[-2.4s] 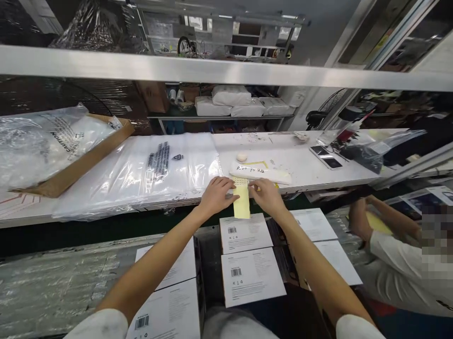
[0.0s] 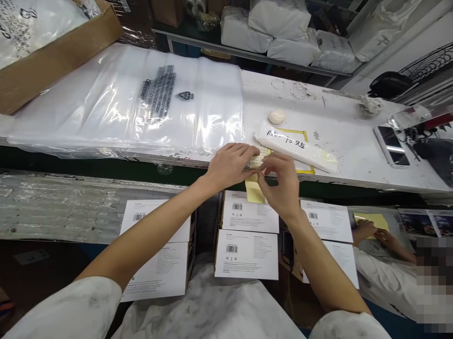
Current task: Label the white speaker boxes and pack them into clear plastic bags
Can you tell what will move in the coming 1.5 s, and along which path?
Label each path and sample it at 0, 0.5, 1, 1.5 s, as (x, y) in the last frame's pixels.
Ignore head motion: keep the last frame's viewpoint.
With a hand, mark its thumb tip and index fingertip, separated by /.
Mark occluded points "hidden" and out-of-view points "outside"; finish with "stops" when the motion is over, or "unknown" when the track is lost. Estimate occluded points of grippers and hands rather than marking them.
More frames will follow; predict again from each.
yellow sticker sheet: (256, 177) (260, 168) stops
left hand: (254, 166)/(257, 156) (254, 157)/(261, 152) (251, 158)/(254, 149) (250, 157)/(253, 150)
right hand: (262, 171)/(264, 162) (250, 216)/(253, 214) (246, 216)/(244, 213) (243, 217)/(241, 213)

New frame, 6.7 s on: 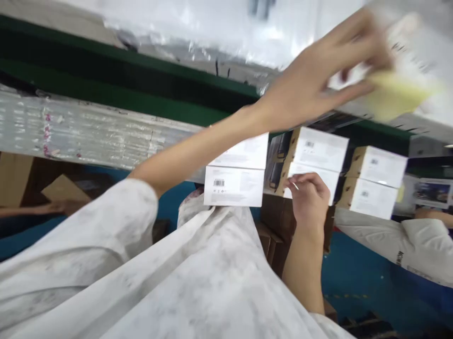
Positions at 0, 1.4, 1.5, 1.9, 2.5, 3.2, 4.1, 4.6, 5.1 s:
yellow sticker sheet: hidden (215, 159) (216, 159) (208, 176) (165, 165) (201, 174) (368, 208) (351, 193) (343, 186)
right hand: (293, 179)/(291, 182) (230, 163)/(224, 160) (230, 162)/(223, 159) (225, 159)/(220, 159) (232, 151)/(231, 153) (233, 155)/(235, 156) (379, 197)/(373, 198) (398, 180)/(393, 181) (387, 167)/(379, 170)

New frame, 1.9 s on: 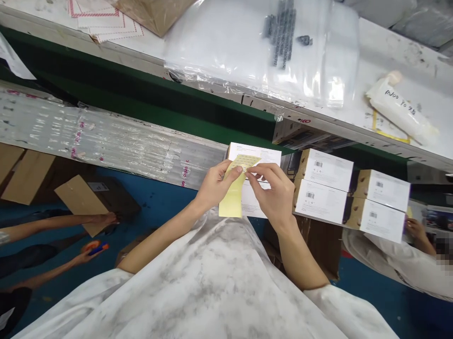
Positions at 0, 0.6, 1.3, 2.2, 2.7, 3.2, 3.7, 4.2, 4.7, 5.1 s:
yellow sticker sheet: (235, 186) (192, 173) (226, 184) (378, 227) (361, 213) (352, 206) (362, 209) (381, 216) (374, 213) (348, 207)
left hand: (244, 166)/(249, 168) (198, 157)/(198, 165) (239, 165)/(228, 155) (392, 216)/(375, 195) (378, 201)/(352, 194) (362, 198)/(343, 186) (370, 204)/(355, 199) (385, 214)/(377, 210) (383, 207)/(369, 202) (356, 198)/(342, 192)
right hand: (251, 172)/(247, 172) (250, 165)/(249, 167) (256, 169)/(258, 170) (388, 218)/(383, 218) (405, 203)/(400, 205) (392, 191)/(385, 193) (390, 191)/(389, 188) (387, 218)/(387, 217) (403, 226)/(399, 227) (391, 225)/(387, 228)

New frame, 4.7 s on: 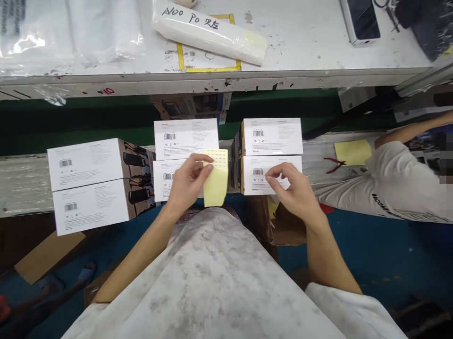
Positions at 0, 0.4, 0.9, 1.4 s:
yellow sticker sheet: (216, 176) (192, 179) (189, 179) (78, 250)
left hand: (215, 166)/(213, 164) (187, 167)/(185, 163) (186, 174)/(182, 167) (60, 220)/(82, 222)

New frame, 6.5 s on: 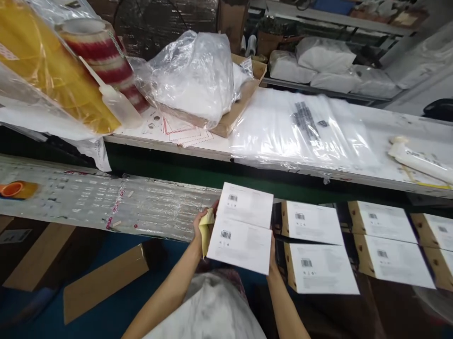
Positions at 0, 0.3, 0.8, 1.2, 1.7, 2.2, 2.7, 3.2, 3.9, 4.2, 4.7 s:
yellow sticker sheet: (206, 232) (200, 220) (234, 229) (238, 232) (192, 219) (187, 226) (195, 226) (218, 229) (211, 223) (170, 218) (186, 228)
left hand: (210, 210)/(214, 207) (201, 202)/(199, 207) (229, 212)/(226, 217) (232, 210)/(233, 217) (190, 201)/(191, 209) (192, 203)/(189, 206) (196, 206)/(192, 204) (212, 215)/(218, 208) (201, 217)/(205, 208) (169, 211)/(171, 201) (185, 218)/(186, 210)

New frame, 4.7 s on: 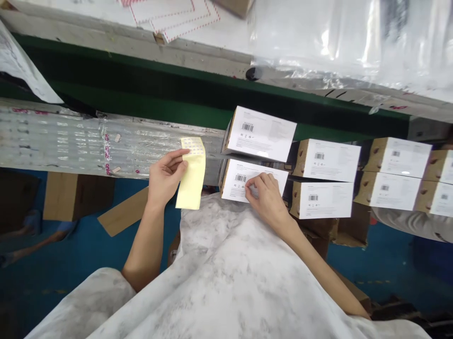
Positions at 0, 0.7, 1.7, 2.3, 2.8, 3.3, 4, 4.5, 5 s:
yellow sticker sheet: (191, 173) (316, 188) outside stops
clear plastic bag: hidden hidden outside outside outside outside (398, 319) (306, 295) (247, 234)
left hand: (189, 163)/(188, 154) (339, 174)/(335, 162) outside outside outside (388, 247)/(352, 220) (337, 302)/(308, 260) (250, 267)/(245, 248) (225, 193)/(219, 194)
right hand: (248, 188)/(247, 186) (345, 176)/(331, 166) outside outside outside (444, 227)/(439, 222) (433, 290)/(382, 271) (339, 246)/(331, 259) (290, 208)/(282, 208)

